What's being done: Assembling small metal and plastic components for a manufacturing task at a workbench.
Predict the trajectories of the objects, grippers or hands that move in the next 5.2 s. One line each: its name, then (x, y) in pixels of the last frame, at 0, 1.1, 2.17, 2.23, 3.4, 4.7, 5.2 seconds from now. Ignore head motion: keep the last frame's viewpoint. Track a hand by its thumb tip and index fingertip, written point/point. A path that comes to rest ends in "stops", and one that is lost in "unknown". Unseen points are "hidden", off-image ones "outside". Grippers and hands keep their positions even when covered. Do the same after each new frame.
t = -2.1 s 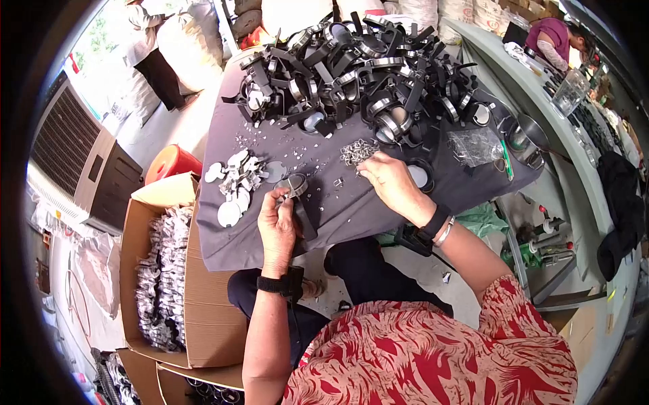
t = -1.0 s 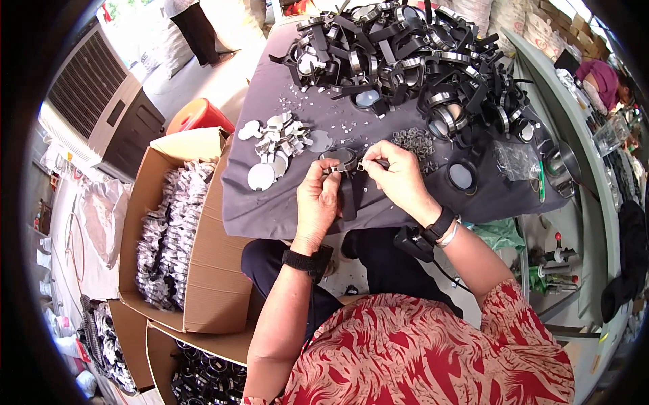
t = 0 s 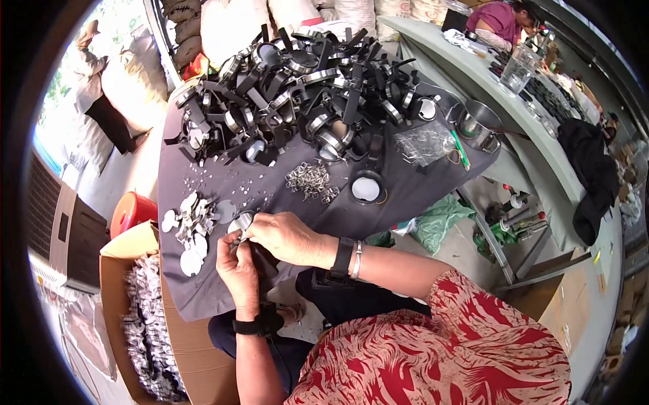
black handle with steel ring: (248, 233) (246, 227) (254, 230) (254, 229) (251, 233) (249, 235) (231, 240)
left hand: (243, 240)/(241, 233) (242, 238)/(241, 233) (249, 235)/(246, 229) (249, 235)/(246, 229) (248, 235)/(248, 224) (242, 242)/(242, 242) (243, 245)/(233, 253)
right hand: (252, 239)/(254, 236) (405, 157)/(406, 153) (262, 227)/(263, 224) (262, 227)/(262, 224) (259, 232)/(256, 195) (250, 237)/(250, 226) (234, 239)/(234, 228)

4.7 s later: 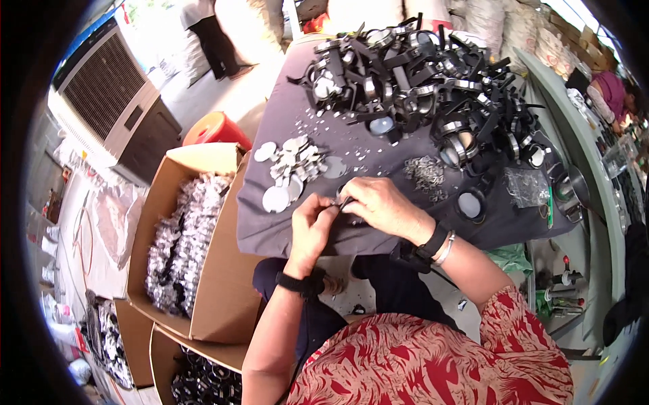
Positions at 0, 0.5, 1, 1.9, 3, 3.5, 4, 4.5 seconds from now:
black handle with steel ring: (344, 206) (323, 202) (339, 178) (418, 36) hidden hidden hidden hidden
black handle with steel ring: hidden hidden hidden hidden hidden hidden (261, 376) (197, 347)
left hand: (332, 208)/(332, 208) (331, 211)/(318, 215) (327, 185)/(324, 183) (418, 42)/(402, 46) outside outside (262, 378)/(260, 377) (190, 344)/(199, 347)
right hand: (346, 208)/(352, 198) (328, 202)/(332, 193) (401, 215)/(411, 212) (400, 221)/(411, 218) (425, 187)/(425, 179) (431, 188)/(430, 182) (416, 188)/(416, 187) (381, 204)/(371, 201)

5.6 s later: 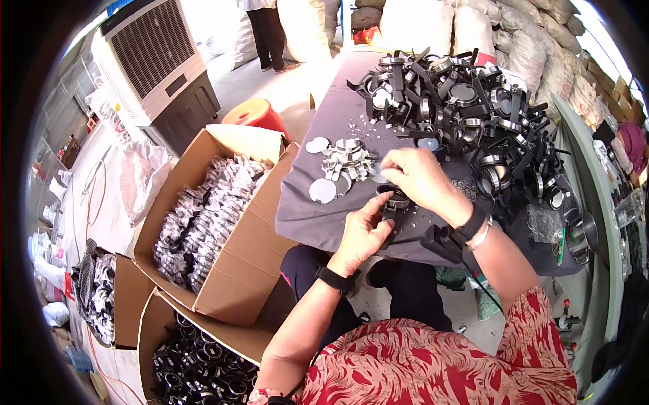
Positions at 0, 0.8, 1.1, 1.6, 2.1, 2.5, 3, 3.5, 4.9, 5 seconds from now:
round metal lid with tab: (317, 145) (317, 145) (317, 146) (363, 172) (416, 203) (402, 182) (389, 191) stops
left hand: (388, 222)/(391, 196) (392, 227)/(393, 203) (394, 229)/(394, 204) (392, 225)/(394, 200) (394, 218)/(385, 189) (392, 218)/(375, 183) (394, 220)/(384, 190) (381, 207)/(386, 200) stops
right hand: (386, 170)/(387, 166) (342, 144)/(344, 143) (327, 149)/(327, 152) (403, 144)/(403, 140) (422, 229)/(423, 227) (423, 194)/(425, 190) (404, 204)/(405, 202) (397, 213)/(396, 205) (442, 217)/(444, 217) (447, 209)/(450, 211)

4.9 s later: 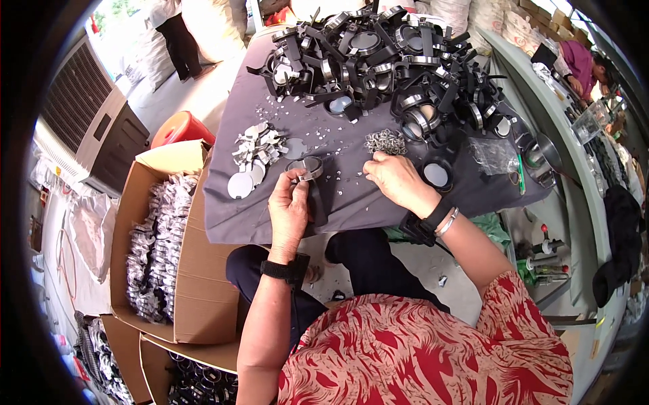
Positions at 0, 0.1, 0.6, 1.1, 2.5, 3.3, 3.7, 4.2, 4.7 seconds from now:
small wire spring: hidden (373, 170) (378, 175) (380, 176) (308, 177) hidden hidden hidden hidden
right hand: (373, 176)/(374, 175) (375, 166)/(379, 167) (381, 168)/(379, 165) (381, 166)/(383, 167) (317, 178)/(319, 178) (478, 166)/(477, 164) (474, 175)/(475, 174) (481, 167)/(481, 161) (330, 176)/(330, 179)

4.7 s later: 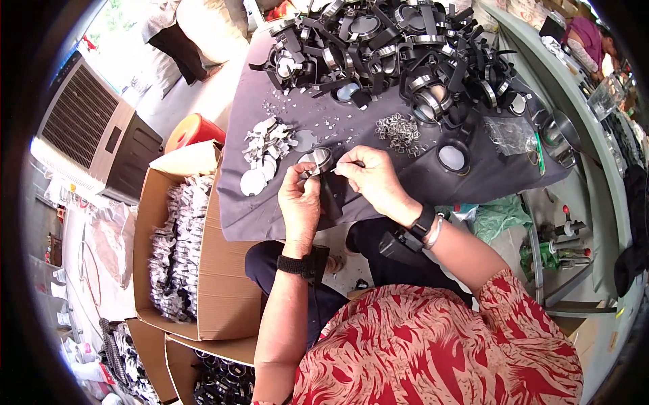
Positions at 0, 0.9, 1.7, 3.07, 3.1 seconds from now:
left hand: (314, 179)/(315, 168) (301, 173)/(306, 169) (315, 176)/(315, 179) (308, 177)/(309, 176) (308, 177)/(308, 178)
right hand: (339, 165)/(339, 169) (321, 170)/(322, 175) (334, 178)/(333, 147) (323, 177)/(323, 165) (322, 178)/(323, 166)

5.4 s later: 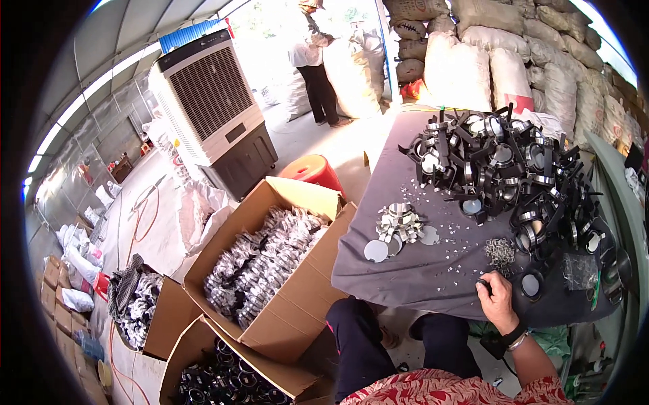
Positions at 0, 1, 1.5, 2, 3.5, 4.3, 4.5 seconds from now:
black handle with steel ring: hidden (243, 386) (397, 289) (429, 270) (429, 261) stops
left hand: outside (240, 384)/(246, 380) (391, 326)/(403, 324) (432, 278)/(431, 258) (432, 279)/(431, 261) (434, 268)/(425, 247) (441, 271)/(423, 243)
right hand: (480, 285)/(485, 282) (485, 271)/(483, 270) (404, 303)/(404, 313) (438, 289)/(440, 282) (410, 223)/(405, 216) (446, 234)/(449, 233) (448, 252)/(451, 250)

